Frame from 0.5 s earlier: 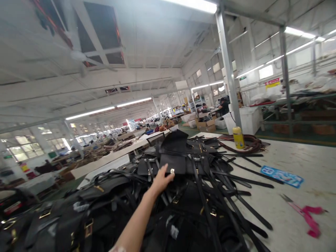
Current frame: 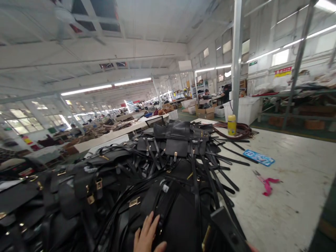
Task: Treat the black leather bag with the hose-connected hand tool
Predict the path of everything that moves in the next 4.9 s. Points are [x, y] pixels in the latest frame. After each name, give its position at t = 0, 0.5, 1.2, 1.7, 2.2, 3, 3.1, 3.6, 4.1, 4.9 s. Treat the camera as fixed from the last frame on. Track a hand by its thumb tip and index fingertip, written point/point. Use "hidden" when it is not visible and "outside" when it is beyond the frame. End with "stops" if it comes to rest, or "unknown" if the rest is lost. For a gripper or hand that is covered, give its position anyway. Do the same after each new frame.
black hand tool with ribbed hose: hidden [230, 238] [204, 213] [167, 235] outside outside outside outside outside outside
left hand: [158, 239]/[158, 215] [169, 223]/[164, 207] [171, 218]/[168, 204] outside/[190, 249] outside outside outside outside outside outside

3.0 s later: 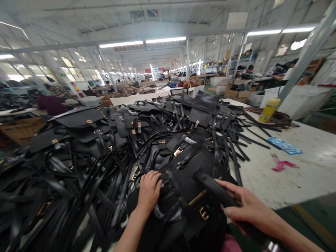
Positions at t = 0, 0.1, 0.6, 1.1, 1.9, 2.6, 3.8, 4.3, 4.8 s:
black hand tool with ribbed hose: [220, 195] [219, 212] [194, 216] [192, 214] [173, 181] [245, 199] [250, 195] hidden hidden
black leather bag: [186, 185] [186, 185] [186, 185] [186, 185] [186, 185] [186, 185] [186, 170] [185, 161] [180, 172]
left hand: [161, 182]/[164, 176] [157, 183]/[159, 176] [158, 185]/[158, 177] [158, 185]/[159, 177] [156, 183]/[157, 176] [220, 192]/[219, 174] [168, 171]/[164, 162] [166, 158]/[169, 156] [180, 193]/[191, 186]
right hand: [227, 217]/[213, 183] [235, 242]/[213, 199] [202, 241]/[189, 205] [203, 234]/[190, 201] [173, 196]/[172, 170] [251, 210]/[239, 188] [256, 207]/[252, 189] unknown

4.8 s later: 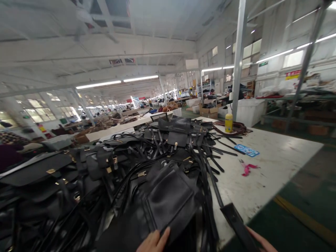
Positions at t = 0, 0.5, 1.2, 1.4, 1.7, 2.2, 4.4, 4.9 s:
black hand tool with ribbed hose: hidden hidden [211, 188] [214, 214] [199, 201] [173, 176] [148, 218] [136, 213]
black leather bag: [160, 206] [157, 210] [155, 216] stops
left hand: [156, 236]/[167, 221] [175, 238]/[174, 220] [188, 216]/[183, 197] [187, 215]/[181, 197] [186, 216]/[181, 198] [182, 218]/[182, 199] unknown

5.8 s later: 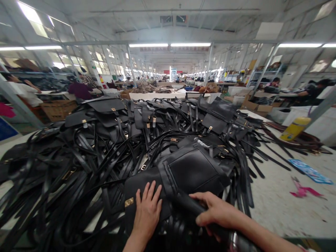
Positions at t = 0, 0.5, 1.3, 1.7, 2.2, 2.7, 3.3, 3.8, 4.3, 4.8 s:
black hand tool with ribbed hose: [195, 209] [186, 197] [190, 225] [188, 218] [206, 234] [190, 210] [207, 205] [216, 220] [199, 241] [197, 243]
right hand: [199, 224]/[185, 197] [188, 207]/[178, 187] [205, 251]/[189, 214] [195, 240]/[184, 203] outside/[200, 217] [196, 233]/[187, 202] [211, 226]/[205, 194] outside/[210, 208] outside/[197, 231] outside/[195, 233]

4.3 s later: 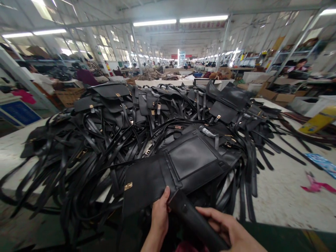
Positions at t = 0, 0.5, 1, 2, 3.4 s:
black hand tool with ribbed hose: [195, 220] [194, 222] [191, 221] [190, 214] [187, 195]
left hand: [170, 188]/[172, 196] [168, 190]/[170, 205] [167, 190]/[171, 202] [165, 188]/[162, 183] [167, 194]/[167, 189]
right hand: outside/[194, 212] outside/[192, 213] outside/[191, 211] outside/[189, 205] [193, 223]/[186, 187]

